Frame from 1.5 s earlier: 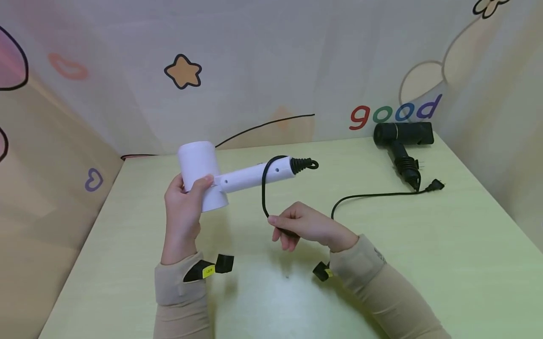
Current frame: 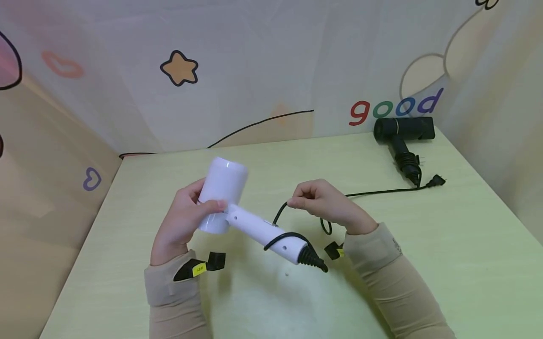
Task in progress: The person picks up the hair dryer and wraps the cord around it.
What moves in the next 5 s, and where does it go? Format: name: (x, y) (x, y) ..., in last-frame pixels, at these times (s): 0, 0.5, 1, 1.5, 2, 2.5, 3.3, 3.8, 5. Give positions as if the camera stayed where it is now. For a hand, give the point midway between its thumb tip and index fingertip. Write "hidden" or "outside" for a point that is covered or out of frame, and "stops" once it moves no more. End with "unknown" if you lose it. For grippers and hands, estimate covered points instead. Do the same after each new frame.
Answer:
white hair dryer with black cord: (237, 217) (243, 221) (245, 214) (244, 207) (240, 198) (236, 189) (225, 178) (220, 176) (234, 179)
left hand: (232, 191) (239, 196) (236, 189) (233, 184) (225, 176) (220, 170) (208, 167) (200, 167) (215, 170)
right hand: (293, 205) (295, 201) (296, 201) (295, 201) (295, 202) (294, 203) (290, 211) (280, 224) (279, 204)

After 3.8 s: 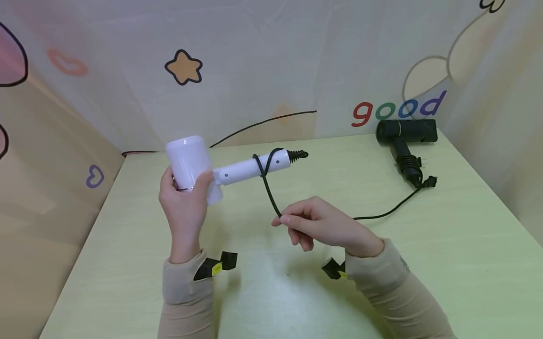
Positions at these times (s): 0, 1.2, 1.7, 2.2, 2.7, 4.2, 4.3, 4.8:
white hair dryer with black cord: (224, 175) (237, 178) (244, 181) (247, 186) (246, 199) (262, 190) (261, 189) (251, 183)
left hand: (204, 166) (218, 170) (227, 172) (229, 173) (231, 178) (246, 170) (245, 168) (235, 166)
right hand: (283, 224) (281, 204) (292, 193) (302, 188) (307, 193) (308, 189) (308, 189) (306, 197)

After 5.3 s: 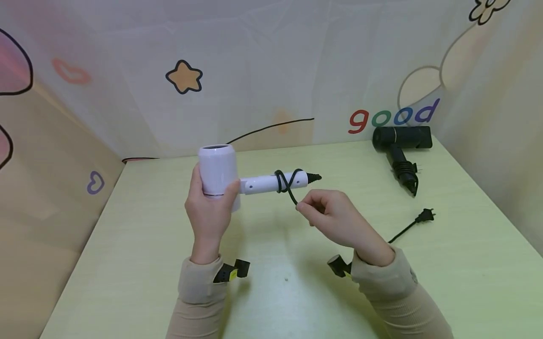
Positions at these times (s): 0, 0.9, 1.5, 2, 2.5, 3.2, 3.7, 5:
white hair dryer with black cord: (247, 186) (238, 183) (235, 184) (238, 186) (240, 187) (244, 195) (242, 201) (258, 226)
left hand: (229, 171) (219, 171) (218, 172) (218, 173) (222, 175) (229, 178) (229, 182) (252, 199)
right hand: (300, 210) (293, 226) (285, 225) (285, 218) (289, 209) (298, 200) (306, 195) (310, 192)

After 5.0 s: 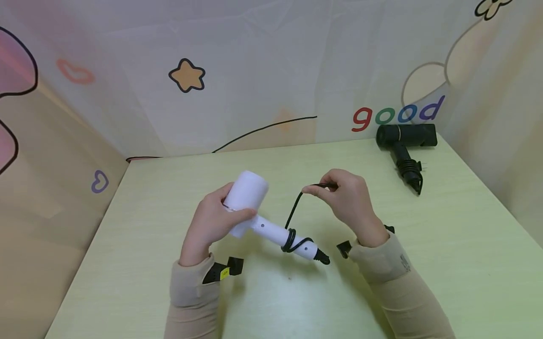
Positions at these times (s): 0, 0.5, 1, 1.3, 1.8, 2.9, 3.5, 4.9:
white hair dryer with black cord: (260, 224) (260, 213) (255, 197) (248, 191) (234, 183) (236, 184) (245, 187) (257, 217)
left hand: (255, 197) (249, 187) (239, 178) (231, 174) (215, 171) (215, 175) (225, 177) (248, 191)
right hand: (313, 191) (309, 200) (310, 209) (301, 217) (297, 226) (294, 229) (296, 212) (303, 201)

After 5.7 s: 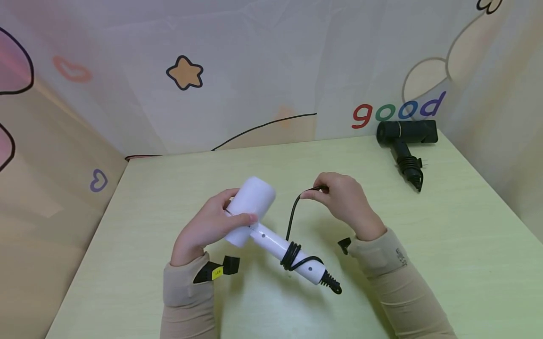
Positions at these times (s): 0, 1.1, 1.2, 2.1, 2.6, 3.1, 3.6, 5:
white hair dryer with black cord: (262, 234) (258, 226) (257, 224) (251, 197) (246, 191) (242, 189) (238, 186) (232, 182)
left hand: (257, 203) (250, 197) (249, 195) (235, 177) (228, 175) (223, 174) (217, 173) (211, 173)
right hand: (308, 195) (314, 189) (314, 189) (307, 198) (301, 206) (294, 214) (291, 218) (292, 234)

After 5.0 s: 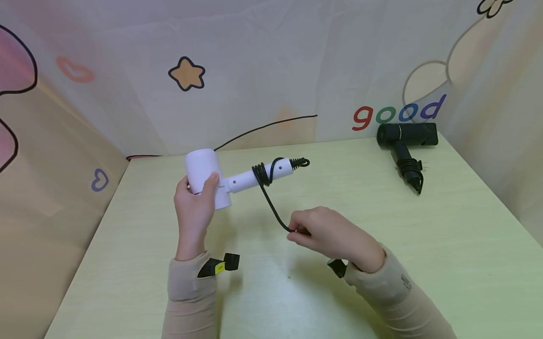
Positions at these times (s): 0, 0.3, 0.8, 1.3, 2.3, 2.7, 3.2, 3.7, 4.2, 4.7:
white hair dryer with black cord: (232, 183) (233, 182) (235, 183) (237, 184) (250, 199) (255, 207) (258, 221) (261, 228) (262, 227) (261, 222)
left hand: (212, 174) (212, 174) (214, 174) (219, 174) (237, 180) (245, 185) (252, 194) (257, 200) (256, 197) (254, 193)
right hand: (292, 235) (292, 234) (291, 228) (289, 223) (295, 209) (301, 205) (300, 209) stops

